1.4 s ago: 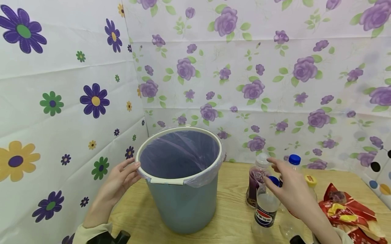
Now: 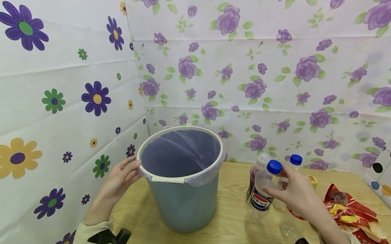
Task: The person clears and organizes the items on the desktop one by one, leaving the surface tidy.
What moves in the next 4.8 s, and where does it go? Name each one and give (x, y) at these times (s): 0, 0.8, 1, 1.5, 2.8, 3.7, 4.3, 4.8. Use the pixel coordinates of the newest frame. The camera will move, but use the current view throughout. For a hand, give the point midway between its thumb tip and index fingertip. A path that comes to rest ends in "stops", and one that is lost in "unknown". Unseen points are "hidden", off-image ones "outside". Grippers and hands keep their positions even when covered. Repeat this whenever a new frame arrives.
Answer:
Pepsi bottle with blue cap: (263, 192) (260, 170) (259, 160) (249, 139) hidden hidden hidden hidden
right hand: (262, 178) (261, 152) (260, 145) (259, 122) (244, 125) (259, 149) (258, 157) (254, 166)

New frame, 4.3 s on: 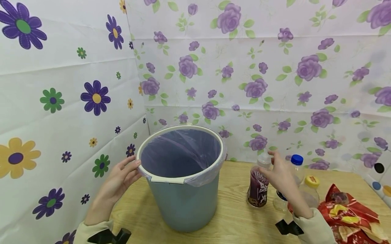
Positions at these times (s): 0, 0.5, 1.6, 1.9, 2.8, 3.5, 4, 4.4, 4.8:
purple drink bottle with white cap: (259, 182) (259, 182) (257, 176) (256, 173) (254, 157) (252, 139) (251, 120) (242, 109) (219, 128)
right hand: (259, 157) (255, 167) (253, 161) (252, 159) (252, 143) (253, 125) (253, 101) (249, 94) (225, 111)

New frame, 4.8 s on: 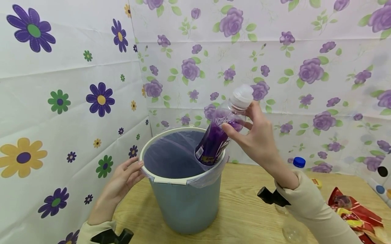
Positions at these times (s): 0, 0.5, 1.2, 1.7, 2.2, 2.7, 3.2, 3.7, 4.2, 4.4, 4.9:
purple drink bottle with white cap: (221, 129) (216, 135) (193, 166) stops
red-label bottle with yellow cap: (295, 224) (295, 224) (295, 224) (295, 224) (295, 224) (295, 224) (295, 224) (308, 209) (306, 207) (306, 205) (303, 199)
right hand: (228, 113) (218, 120) (246, 129) (273, 143) (286, 153) (297, 165) (299, 182) (300, 192) (300, 191) (298, 188) (296, 182)

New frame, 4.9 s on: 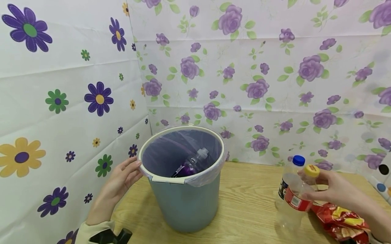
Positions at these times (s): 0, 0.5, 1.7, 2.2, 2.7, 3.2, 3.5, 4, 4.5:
red-label bottle with yellow cap: (299, 199) (292, 190) (278, 167) (273, 159) (269, 147) (266, 133) (264, 123) (250, 117) (228, 129)
right hand: (295, 180) (290, 173) (278, 149) (274, 142) (273, 129) (272, 116) (272, 106) (259, 100) (234, 112)

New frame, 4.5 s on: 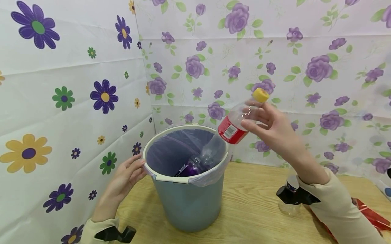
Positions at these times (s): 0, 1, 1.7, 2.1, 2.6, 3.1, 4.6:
red-label bottle with yellow cap: (233, 129) (171, 172) stops
Pepsi bottle with blue cap: (292, 190) (292, 190) (292, 190) (292, 190) (297, 187) (296, 183) (280, 151)
right hand: (240, 112) (271, 131) (301, 143) (301, 156) (295, 167) (296, 164) (285, 138)

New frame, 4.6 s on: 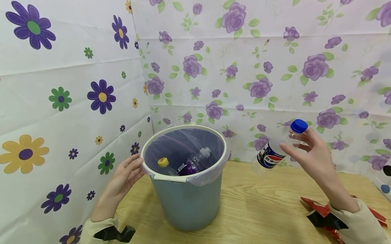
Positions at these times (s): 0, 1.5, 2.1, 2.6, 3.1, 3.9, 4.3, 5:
Pepsi bottle with blue cap: (276, 149) (259, 116) (231, 126) (205, 161) stops
right hand: (282, 137) (272, 102) (245, 112) (238, 121) (252, 132) (284, 157) (299, 168) (317, 191)

